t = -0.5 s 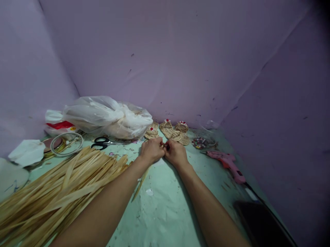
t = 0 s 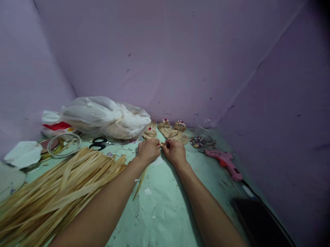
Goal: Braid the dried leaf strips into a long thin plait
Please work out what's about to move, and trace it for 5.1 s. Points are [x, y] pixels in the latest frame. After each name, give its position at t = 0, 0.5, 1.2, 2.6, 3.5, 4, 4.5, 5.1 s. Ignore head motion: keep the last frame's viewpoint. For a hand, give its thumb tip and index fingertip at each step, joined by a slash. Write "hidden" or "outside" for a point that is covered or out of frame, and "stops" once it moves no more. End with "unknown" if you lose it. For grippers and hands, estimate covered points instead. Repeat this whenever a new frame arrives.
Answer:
left hand: [160, 146]/[158, 147] [160, 148]/[159, 145] [161, 148]/[158, 146] [155, 153]/[156, 153] [155, 154]/[153, 156] [157, 158]/[156, 159] [152, 155]/[154, 157] [155, 154]/[157, 155]
right hand: [166, 146]/[165, 145] [165, 149]/[164, 149] [165, 147]/[163, 149] [169, 146]/[166, 145] [163, 150]/[162, 151] [161, 151]/[161, 152] [164, 145]/[165, 139] [162, 144]/[160, 144]

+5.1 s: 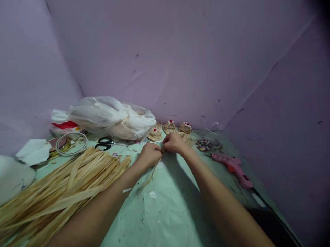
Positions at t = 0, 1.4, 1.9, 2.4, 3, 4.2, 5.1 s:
left hand: [160, 156]/[163, 157] [165, 149]/[165, 149] [168, 144]/[165, 147] unknown
right hand: [168, 146]/[165, 146] [166, 151]/[166, 151] [167, 148]/[167, 153] [171, 153]/[167, 153] [168, 156]/[166, 154] [166, 152]/[167, 156] [166, 153]/[171, 156]

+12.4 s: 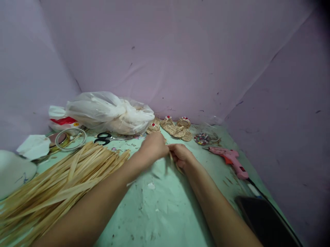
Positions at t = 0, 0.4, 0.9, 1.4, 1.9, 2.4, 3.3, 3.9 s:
plait of dried leaf strips: [169, 151] [165, 149] [164, 147] [161, 146] [161, 150] [162, 148] [164, 146] [162, 148]
left hand: [165, 152]/[164, 151] [163, 151]/[165, 153] [161, 149]/[159, 150] [160, 152]/[158, 149] [161, 152]/[157, 151] [165, 156]/[164, 153] [162, 152]/[160, 154] [161, 154]/[160, 153]
right hand: [166, 149]/[167, 150] [163, 150]/[163, 152] [168, 152]/[167, 152] [163, 161]/[161, 161] [162, 150]/[160, 153] [164, 151]/[165, 152] [167, 154]/[164, 154] [160, 162]/[159, 162]

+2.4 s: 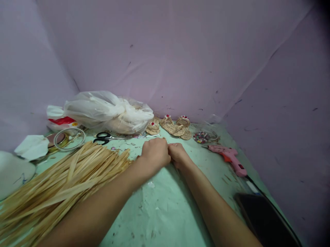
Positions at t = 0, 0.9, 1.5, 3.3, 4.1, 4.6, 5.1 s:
right hand: [164, 150]/[165, 151] [167, 153]/[164, 152] [160, 160]/[159, 161] unknown

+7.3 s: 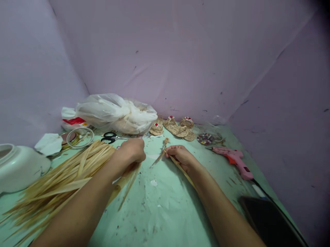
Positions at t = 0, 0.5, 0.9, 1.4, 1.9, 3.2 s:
left hand: [136, 160]/[138, 158] [158, 155]/[158, 155] [162, 152]/[160, 153] [159, 147]/[159, 147] [166, 152]/[164, 153] [153, 157]/[157, 159]

